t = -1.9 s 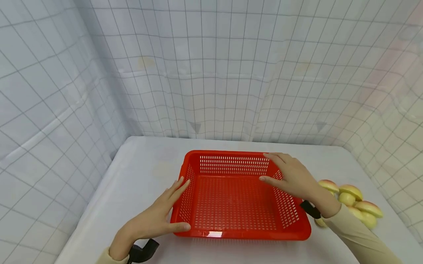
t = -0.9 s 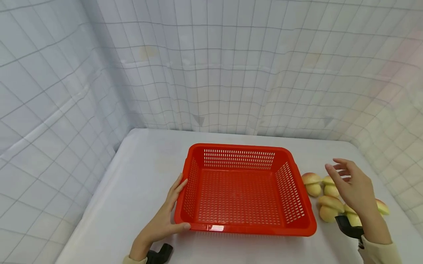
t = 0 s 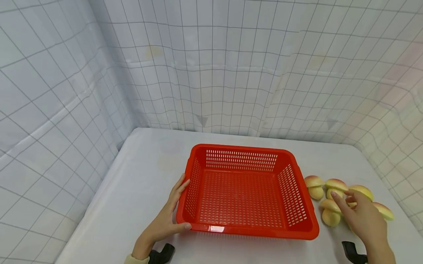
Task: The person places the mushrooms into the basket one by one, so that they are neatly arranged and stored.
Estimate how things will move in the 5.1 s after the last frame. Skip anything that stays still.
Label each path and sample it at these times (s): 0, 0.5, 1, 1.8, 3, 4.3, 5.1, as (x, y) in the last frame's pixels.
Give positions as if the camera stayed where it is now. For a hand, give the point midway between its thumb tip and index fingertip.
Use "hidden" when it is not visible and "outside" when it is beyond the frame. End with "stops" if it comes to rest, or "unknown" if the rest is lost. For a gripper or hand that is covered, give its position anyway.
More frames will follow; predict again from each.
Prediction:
yellow toy mushroom with reddish cap: (331, 211) (331, 211) (331, 211) (329, 210) (333, 206) (329, 184) (319, 166)
right hand: (332, 194) (331, 200) (327, 202) (324, 203) (330, 200) (326, 179) (316, 163)

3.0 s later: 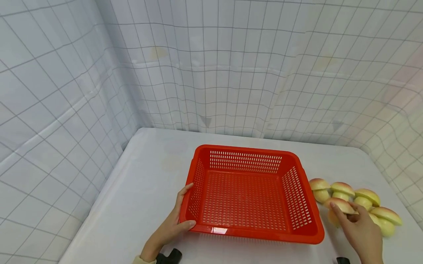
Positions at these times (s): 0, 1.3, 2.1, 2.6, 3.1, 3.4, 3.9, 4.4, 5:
yellow toy mushroom with reddish cap: (339, 210) (336, 187) (326, 168) (306, 158) (288, 154) (274, 153) (252, 154) (236, 162) (227, 172)
right hand: (336, 204) (332, 182) (321, 166) (302, 156) (283, 151) (268, 151) (244, 153) (228, 161) (217, 169)

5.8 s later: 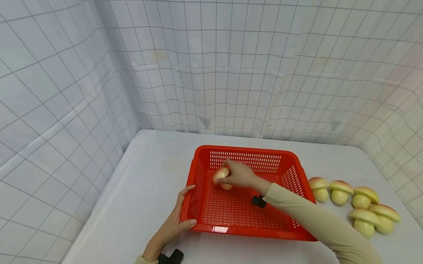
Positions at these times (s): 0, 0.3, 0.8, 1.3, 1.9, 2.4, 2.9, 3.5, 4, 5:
right hand: (213, 175) (212, 177) (210, 176) (210, 176) (211, 174) (221, 173) (246, 170) (293, 172) (346, 182) (366, 212)

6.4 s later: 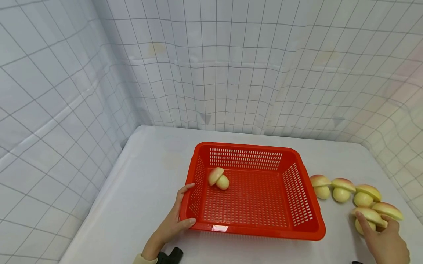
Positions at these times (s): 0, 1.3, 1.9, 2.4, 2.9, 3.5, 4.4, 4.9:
yellow toy mushroom with reddish cap: (368, 221) (365, 222) (367, 219) (367, 214) (364, 207) (353, 198) (327, 186) (316, 178)
right hand: (367, 219) (363, 219) (365, 216) (367, 211) (363, 204) (349, 196) (324, 185) (311, 176)

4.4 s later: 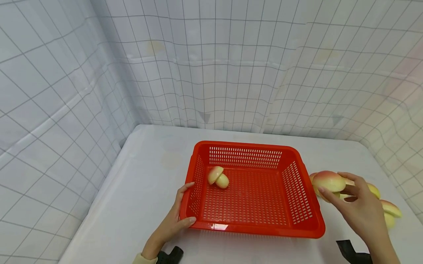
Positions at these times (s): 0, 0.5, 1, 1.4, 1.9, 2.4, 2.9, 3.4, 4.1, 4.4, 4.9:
yellow toy mushroom with reddish cap: (328, 184) (317, 177) (299, 165) (286, 163) (271, 162) (261, 163) (252, 168) (249, 170) (245, 172) stops
right hand: (324, 183) (311, 174) (292, 165) (278, 162) (262, 160) (252, 160) (243, 166) (239, 169) (237, 170) stops

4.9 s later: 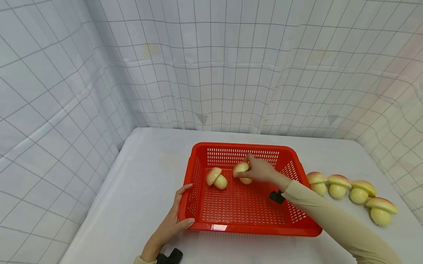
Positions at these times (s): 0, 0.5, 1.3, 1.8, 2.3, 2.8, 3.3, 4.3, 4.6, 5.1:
right hand: (233, 169) (234, 169) (257, 157) (298, 151) (313, 170) (313, 178) (311, 178) (309, 177) (310, 178) (315, 177)

